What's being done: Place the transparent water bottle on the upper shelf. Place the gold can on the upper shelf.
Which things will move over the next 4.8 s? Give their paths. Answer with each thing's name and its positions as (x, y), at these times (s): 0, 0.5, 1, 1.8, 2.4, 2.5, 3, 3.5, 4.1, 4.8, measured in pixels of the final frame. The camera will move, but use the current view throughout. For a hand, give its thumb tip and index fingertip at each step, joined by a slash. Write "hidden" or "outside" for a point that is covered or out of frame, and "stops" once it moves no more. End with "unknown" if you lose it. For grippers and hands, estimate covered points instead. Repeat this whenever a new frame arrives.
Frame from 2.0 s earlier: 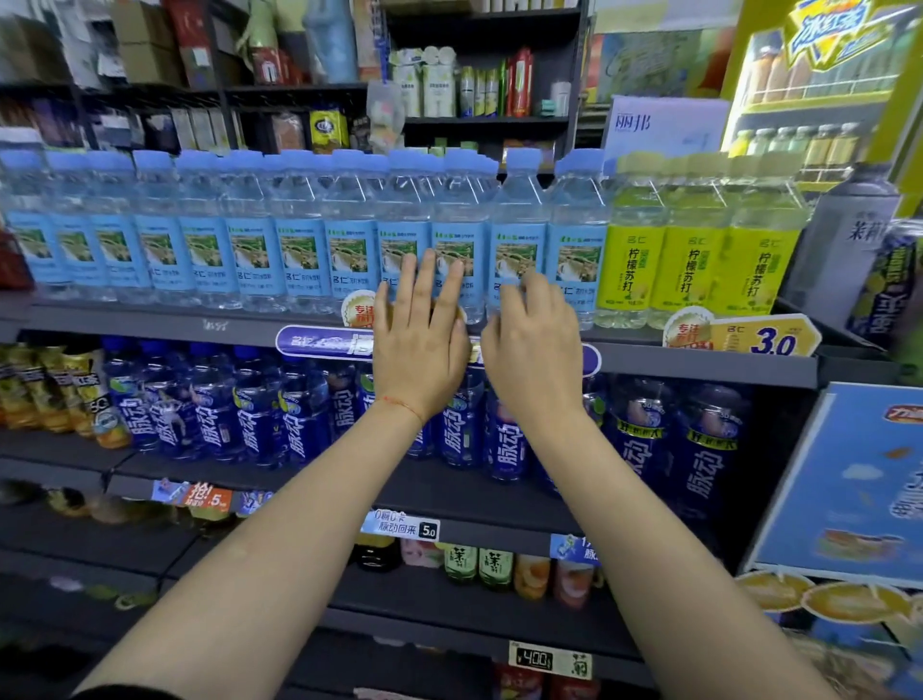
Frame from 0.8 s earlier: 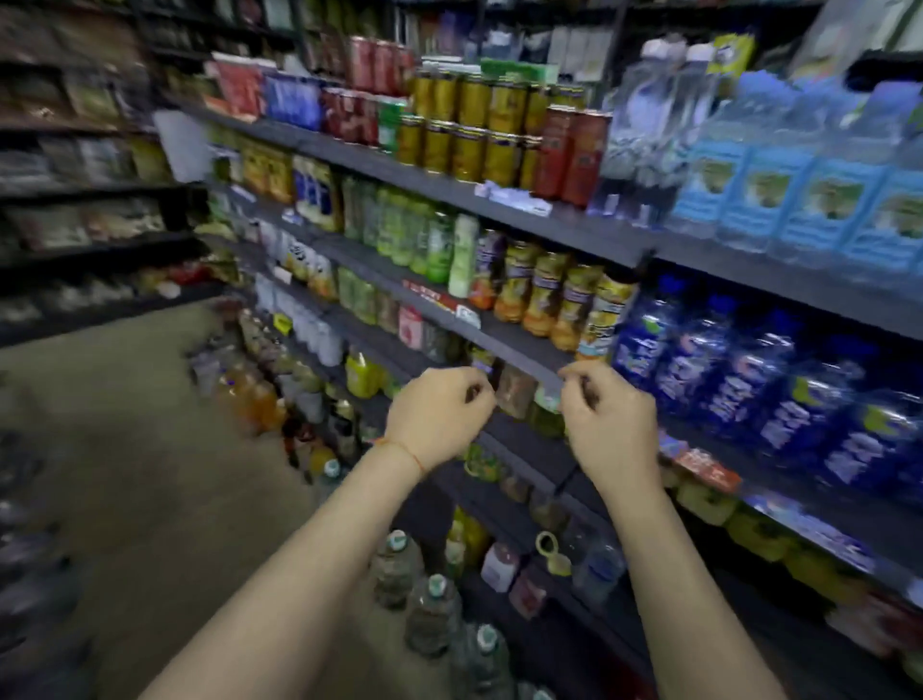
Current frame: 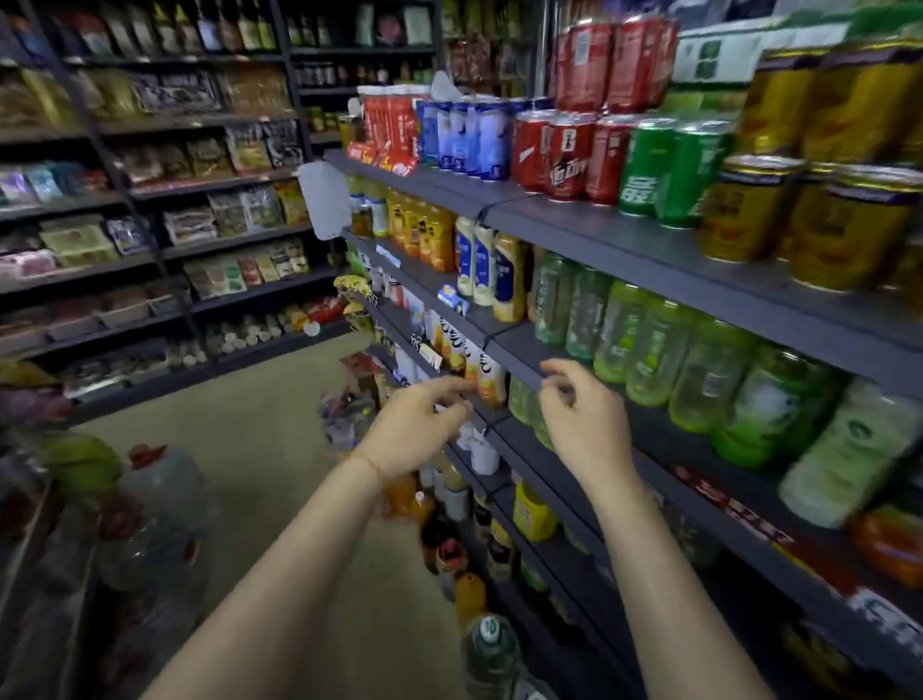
gold drink can: hidden (358, 220) (358, 220) (351, 211) (342, 217) (336, 219) (326, 233) (381, 205) (606, 145) (781, 89)
left hand: (466, 399)/(482, 387) (356, 279)/(366, 269) (312, 218)/(320, 210) (345, 219)/(347, 206) (343, 204)/(355, 212) (337, 206)/(352, 215) (337, 222)/(351, 232) (376, 190)/(388, 175) (553, 138)/(598, 124) (757, 218)/(730, 152)
right hand: (553, 377)/(540, 361) (398, 264)/(399, 256) (336, 198)/(339, 194) (355, 225)/(360, 202) (345, 219)/(353, 205) (339, 223)/(346, 212) (318, 233)/(331, 223) (363, 209)/(392, 202) (561, 177)/(607, 110) (731, 100)/(867, 8)

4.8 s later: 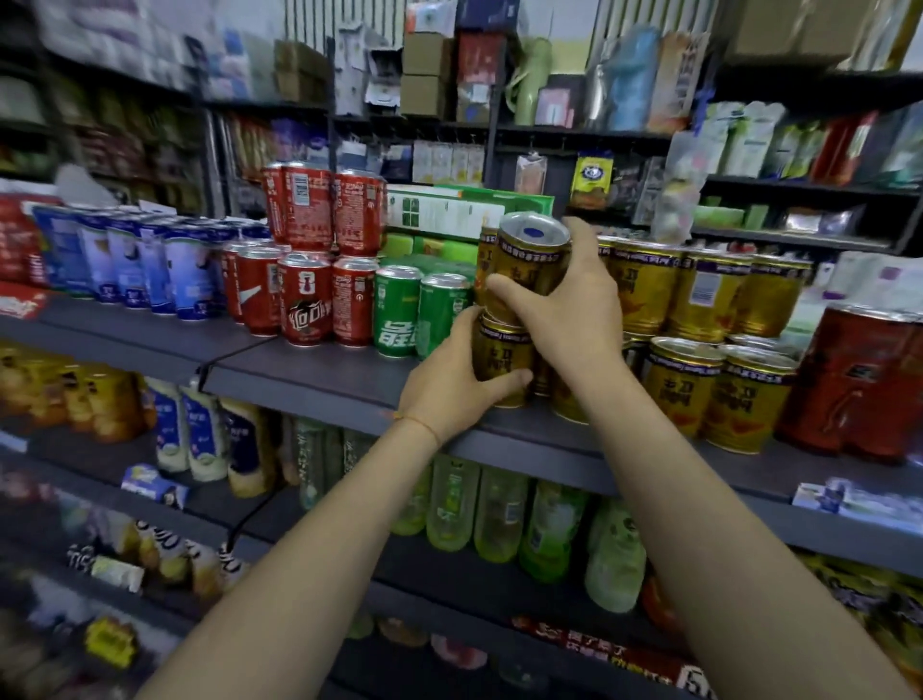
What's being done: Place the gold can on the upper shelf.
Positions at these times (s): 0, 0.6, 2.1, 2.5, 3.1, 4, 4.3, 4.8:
gold drink can: outside outside outside outside outside outside (115, 440) (536, 345)
left hand: (531, 369)/(486, 307) (520, 370)/(477, 291) outside outside outside outside (53, 376)/(102, 400) (471, 370)/(469, 330)
right hand: (493, 272)/(565, 215) (507, 300)/(564, 228) outside outside outside outside outside/(55, 417) (457, 366)/(541, 311)

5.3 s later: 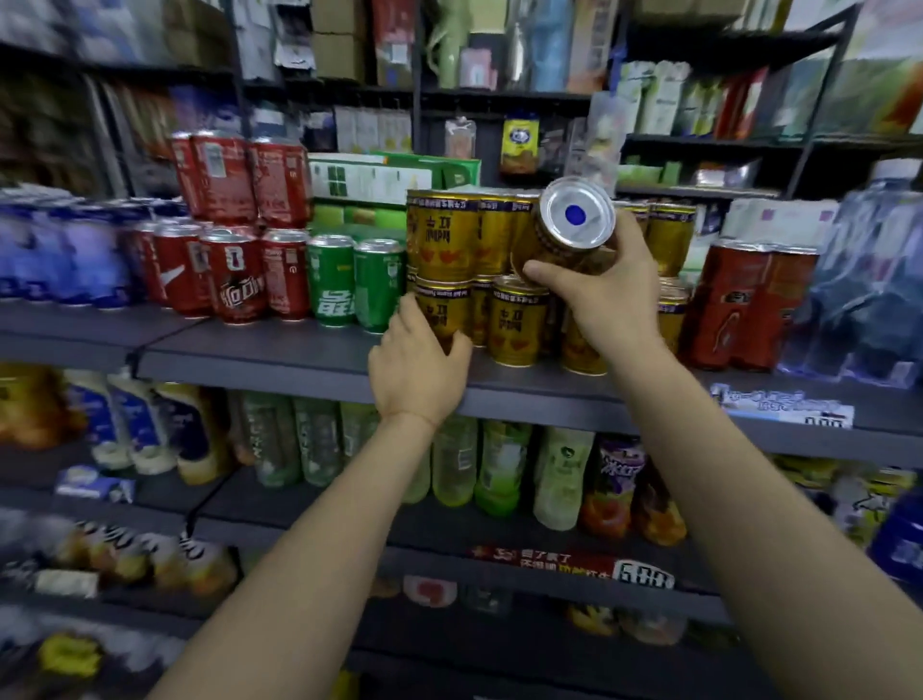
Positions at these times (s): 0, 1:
gold drink can: (564, 231) (538, 244)
right hand: (525, 263)/(580, 208) (528, 273)/(570, 242)

